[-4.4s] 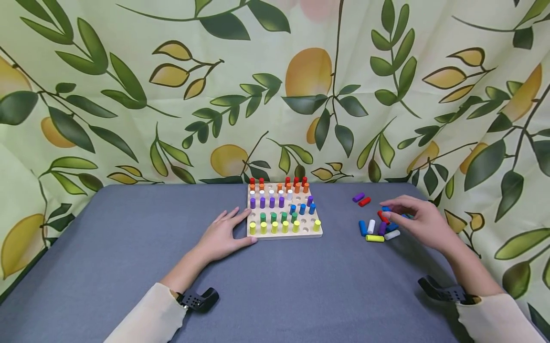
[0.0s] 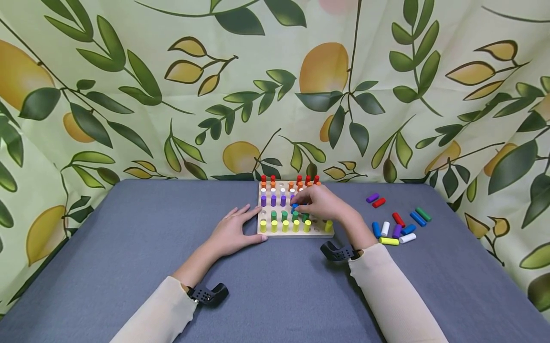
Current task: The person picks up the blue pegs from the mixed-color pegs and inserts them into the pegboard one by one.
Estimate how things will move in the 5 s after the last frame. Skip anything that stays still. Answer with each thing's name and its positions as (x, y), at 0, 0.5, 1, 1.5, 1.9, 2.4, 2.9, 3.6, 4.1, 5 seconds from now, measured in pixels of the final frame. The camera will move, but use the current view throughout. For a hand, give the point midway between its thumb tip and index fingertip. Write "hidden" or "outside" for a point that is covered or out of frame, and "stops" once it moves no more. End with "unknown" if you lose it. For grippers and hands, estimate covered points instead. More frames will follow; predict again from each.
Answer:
blue peg: (418, 219) (418, 219) (418, 219) (416, 219) (414, 218) (413, 218) (410, 218) (409, 215) (407, 208) (380, 191)
right hand: (296, 209) (306, 199) (345, 200) (393, 206) (410, 208) (415, 213) (412, 216) (413, 213) (409, 206) (382, 189)

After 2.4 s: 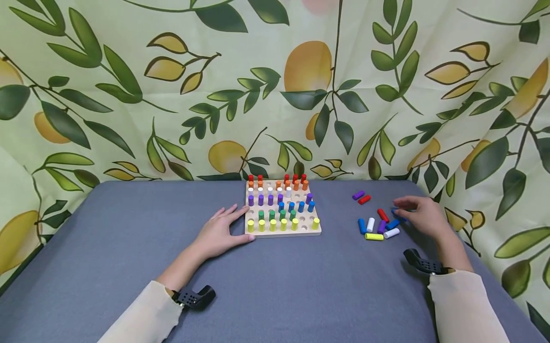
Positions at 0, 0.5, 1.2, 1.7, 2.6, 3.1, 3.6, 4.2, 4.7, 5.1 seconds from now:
blue peg: (396, 213) (394, 214) (393, 210) (391, 204) (365, 188) (354, 187) (333, 190) (295, 179) (279, 182) (276, 189)
right hand: (399, 209) (396, 212) (396, 209) (393, 203) (367, 186) (355, 186) (333, 186) (296, 175) (279, 179) (276, 187)

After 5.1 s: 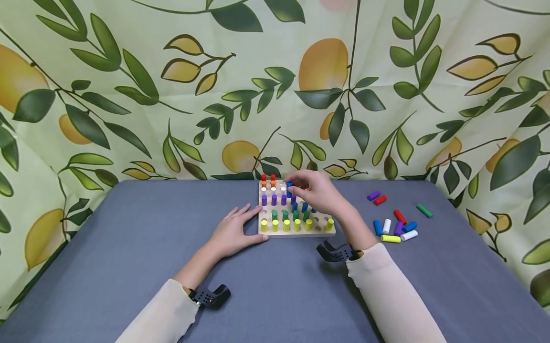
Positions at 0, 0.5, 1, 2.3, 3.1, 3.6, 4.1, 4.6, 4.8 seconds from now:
blue peg: (290, 190) (288, 193) (284, 198) (283, 204) stops
right hand: (289, 187) (288, 190) (286, 194) (285, 200) (283, 205) stops

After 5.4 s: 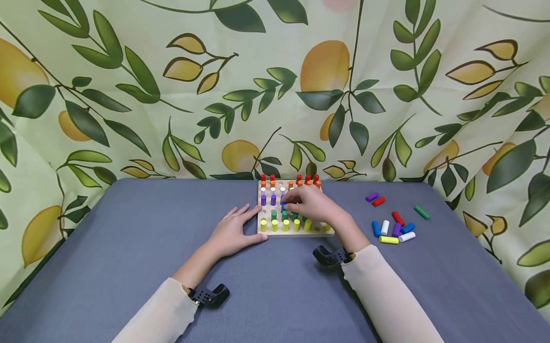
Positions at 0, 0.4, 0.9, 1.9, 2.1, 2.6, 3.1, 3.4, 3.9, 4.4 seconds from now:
right hand: (286, 207) (306, 207) (354, 216) (410, 224) (411, 226) stops

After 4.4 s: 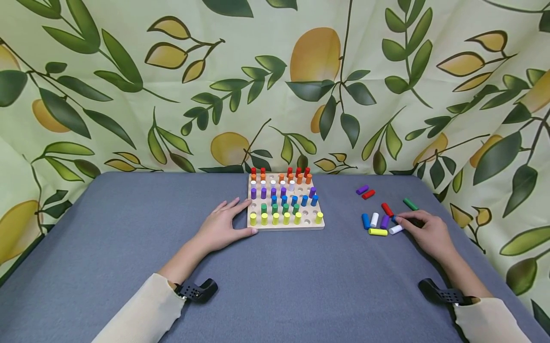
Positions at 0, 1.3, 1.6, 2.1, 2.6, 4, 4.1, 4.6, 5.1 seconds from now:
blue peg: (394, 219) (398, 217) (399, 217) (401, 217) (405, 218) (401, 194) (396, 189) (350, 165) (293, 161)
right hand: (403, 220) (405, 215) (405, 213) (407, 213) (413, 211) (410, 188) (404, 183) (357, 159) (297, 154)

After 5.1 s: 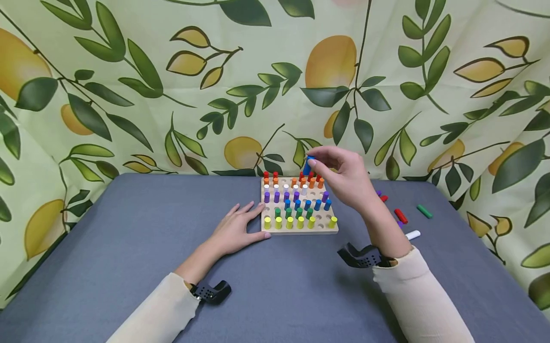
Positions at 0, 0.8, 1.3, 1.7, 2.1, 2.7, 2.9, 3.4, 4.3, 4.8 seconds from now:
blue peg: (308, 166) (292, 175) (283, 185) (280, 192) (279, 196) (278, 202) stops
right hand: (312, 158) (294, 169) (285, 180) (282, 186) (281, 192) (278, 200) (277, 201) stops

